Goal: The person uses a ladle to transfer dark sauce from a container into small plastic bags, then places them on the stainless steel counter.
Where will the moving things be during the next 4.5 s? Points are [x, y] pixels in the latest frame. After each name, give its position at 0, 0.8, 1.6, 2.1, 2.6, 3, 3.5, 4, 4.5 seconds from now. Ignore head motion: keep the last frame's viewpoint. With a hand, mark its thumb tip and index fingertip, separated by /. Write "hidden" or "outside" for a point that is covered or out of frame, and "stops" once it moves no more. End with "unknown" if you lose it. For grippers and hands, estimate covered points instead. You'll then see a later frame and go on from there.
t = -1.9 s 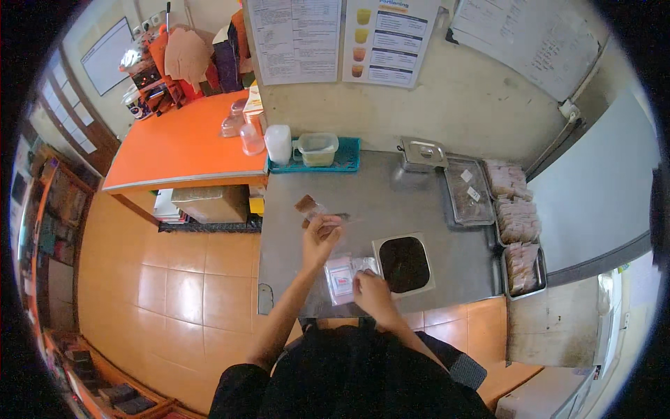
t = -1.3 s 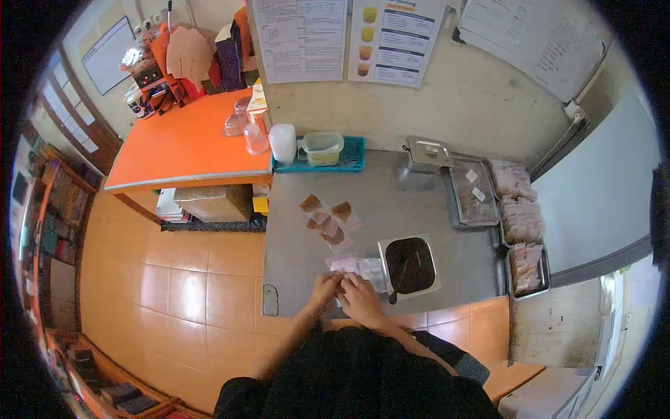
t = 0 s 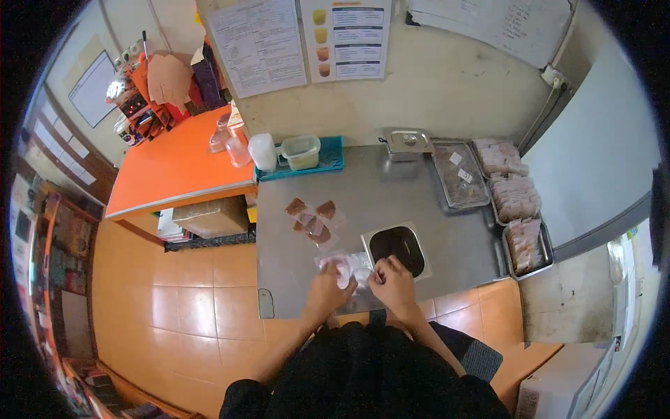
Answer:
black-handled ladle: hidden [390, 266] [400, 271] [417, 265] [430, 265] [443, 254] [452, 259] [450, 262] [444, 262]
small clear plastic bag: [349, 273] [352, 282] [346, 284] [343, 257] [374, 235] [392, 239] [405, 243] [406, 244] [393, 246]
left hand: [350, 282]/[344, 268] [362, 290]/[356, 268] [360, 285]/[349, 272] [359, 260]/[351, 246] [384, 241]/[373, 223] [400, 247]/[388, 216] [415, 253]/[405, 218] [417, 255]/[408, 222] [404, 256]/[395, 226]
right hand: [372, 273]/[377, 270] [383, 283]/[394, 274] [405, 274]/[402, 271] [441, 280]/[433, 277] [459, 284]/[449, 279] [478, 280]/[469, 275] [489, 287]/[478, 278] [486, 287]/[477, 280] [477, 289]/[466, 282]

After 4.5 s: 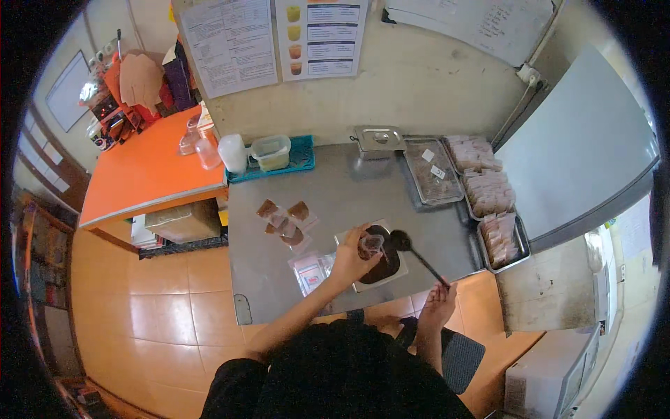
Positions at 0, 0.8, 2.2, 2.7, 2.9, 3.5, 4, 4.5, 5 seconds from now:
black-handled ladle: [422, 260] [378, 278] [378, 278] [378, 278] [378, 278] [378, 278] hidden hidden hidden
small clear plastic bag: [371, 245] [369, 264] [280, 235] stops
small clear plastic bag: hidden hidden hidden [325, 275] [324, 275] [318, 272] [331, 283] [332, 270] [344, 285]
left hand: [381, 255]/[371, 225] [358, 259]/[358, 255] [290, 260]/[287, 257] [317, 278]/[319, 278] [317, 273]/[321, 273] [314, 270]/[311, 268] [329, 280]/[331, 289] [337, 280]/[330, 260] [350, 295]/[349, 265]
right hand: [457, 285]/[445, 279] [383, 261]/[385, 257] [333, 284]/[338, 274] [339, 279]/[340, 269] [332, 282]/[333, 271] [325, 276]/[328, 273] [335, 287]/[336, 285] [348, 270]/[350, 266] [357, 279]/[360, 277]

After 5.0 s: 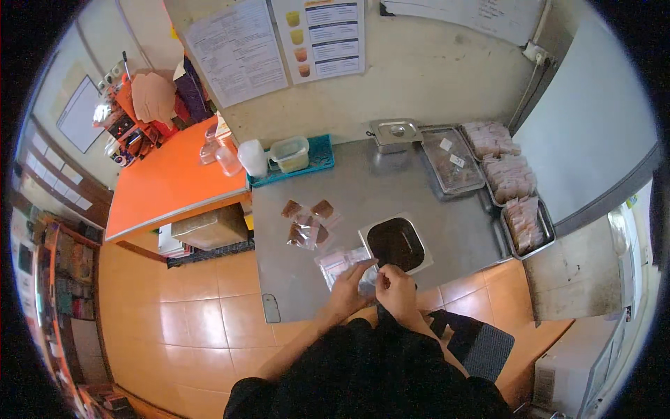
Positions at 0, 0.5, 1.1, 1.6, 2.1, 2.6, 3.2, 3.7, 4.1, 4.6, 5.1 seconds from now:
black-handled ladle: hidden [411, 250] [405, 264] [425, 257] [429, 257] [437, 254] [438, 254] [417, 268] [375, 276] stops
small clear plastic bag: [367, 280] [360, 277] [347, 276] [345, 250] [376, 234] [397, 236] [402, 236] [397, 238] [402, 246] [384, 253] [322, 243]
left hand: [374, 289]/[371, 259] [372, 282]/[362, 261] [361, 274]/[350, 269] [360, 254]/[349, 238] [386, 244]/[364, 208] [404, 246]/[390, 207] [410, 248]/[397, 207] [404, 249]/[393, 213] [398, 247]/[396, 235] [374, 248]/[374, 249] [318, 235]/[318, 234]
right hand: [381, 272]/[383, 270] [407, 258]/[407, 258] [421, 270]/[414, 268] [448, 268]/[439, 265] [462, 272]/[452, 269] [482, 270]/[470, 265] [479, 276]/[469, 270] [429, 268]/[430, 258] [416, 247]/[418, 241] [388, 250]/[392, 247] [372, 260]/[375, 257]

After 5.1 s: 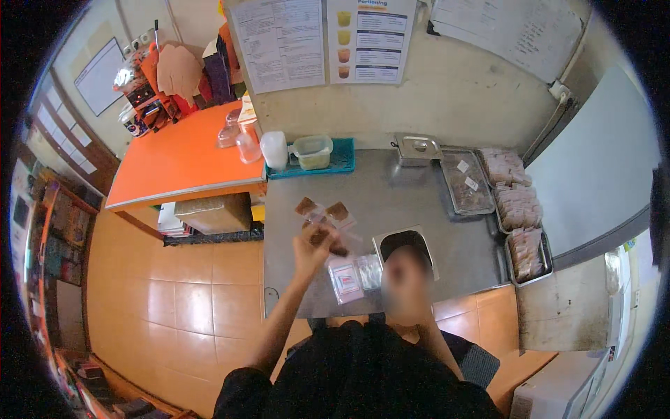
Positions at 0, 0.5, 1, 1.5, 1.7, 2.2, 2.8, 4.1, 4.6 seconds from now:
black-handled ladle: [404, 282] [404, 282] [404, 282] [404, 282] [405, 279] [408, 274] [410, 269] [434, 270] [439, 275]
small clear plastic bag: [335, 244] [327, 214] stops
small clear plastic bag: hidden [354, 274] [348, 273] [359, 273] [361, 278] [364, 278] [358, 280] [360, 256] [387, 242]
left hand: [336, 236]/[336, 235] [340, 273]/[341, 269] [341, 268]/[345, 270] [356, 275]/[355, 274] [360, 280]/[357, 280] [370, 290]/[367, 257] [370, 285]/[364, 261] [376, 262]/[369, 241] [398, 251]/[393, 225]
right hand: [385, 267]/[388, 265] [365, 278]/[368, 267] [356, 271]/[356, 265] [362, 280]/[363, 277] [365, 282]/[368, 279] [384, 267]/[384, 262] [398, 287]/[409, 282] [453, 288]/[444, 284] [462, 294]/[453, 288]

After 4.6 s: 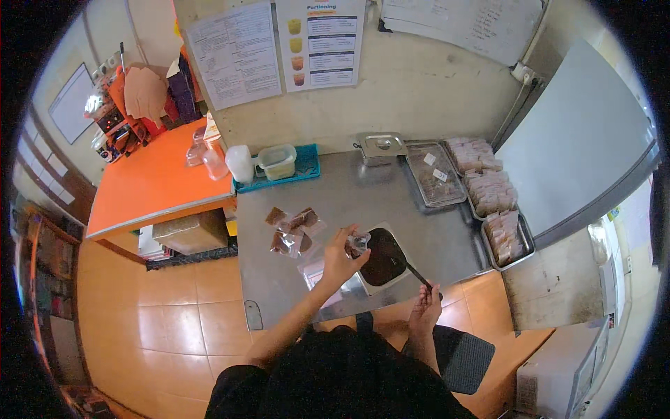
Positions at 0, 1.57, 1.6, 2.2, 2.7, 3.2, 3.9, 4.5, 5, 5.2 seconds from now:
black-handled ladle: [412, 269] [407, 272] [404, 271] [392, 276] stops
small clear plastic bag: [357, 243] [376, 248] [376, 248] [386, 259] [377, 264] [343, 254] [311, 228] stops
small clear plastic bag: hidden hidden hidden hidden hidden hidden [319, 283] [310, 268] [308, 266] [314, 273]
left hand: [367, 251]/[359, 225] [385, 257]/[379, 236] [385, 257]/[378, 238] [379, 252]/[376, 250] [368, 256]/[369, 256] [334, 247]/[335, 246] [314, 274]/[316, 272] [301, 263]/[303, 263] [307, 263]/[303, 261] [317, 266]/[309, 264]
right hand: [440, 285]/[430, 281] [435, 286]/[429, 280] [426, 284]/[423, 278] [401, 258]/[405, 256] [385, 261]/[389, 258] [374, 264]/[379, 260] [330, 284]/[330, 273] [327, 267]/[327, 258] [315, 271]/[318, 269] [319, 274]/[323, 271]

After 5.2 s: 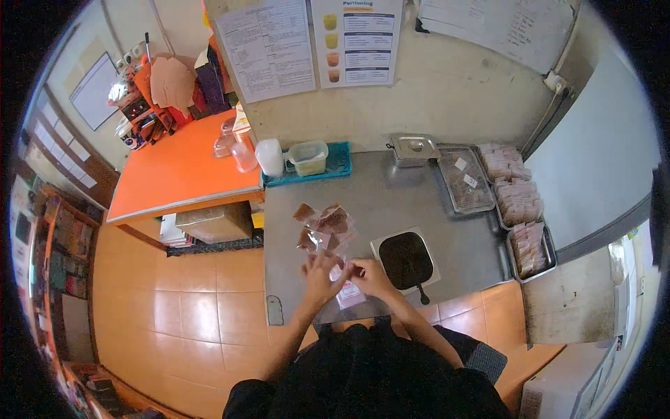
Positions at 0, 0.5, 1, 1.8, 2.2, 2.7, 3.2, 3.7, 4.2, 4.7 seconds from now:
black-handled ladle: [417, 281] [417, 281] [417, 281] [421, 261] [411, 277] [423, 279] [440, 269] [454, 263] [461, 266] [458, 270]
small clear plastic bag: [340, 272] [353, 275] [367, 279] [359, 283] [356, 283] [352, 261] [382, 244] [403, 248] [413, 251] [413, 252]
left hand: [343, 266]/[335, 263] [344, 278]/[339, 271] [369, 290]/[364, 256] [370, 285]/[363, 273] [369, 284]/[360, 274] [363, 268]/[355, 254] [390, 250]/[383, 230] [409, 259]/[402, 227] [419, 261]/[413, 227] [421, 263]/[415, 229]
right hand: [345, 274]/[349, 271] [364, 269]/[368, 266] [384, 278]/[385, 276] [420, 269]/[418, 265] [413, 280]/[407, 276] [443, 289]/[433, 282] [467, 288]/[457, 280] [485, 285]/[475, 278] [499, 287]/[484, 278] [496, 290]/[480, 279]

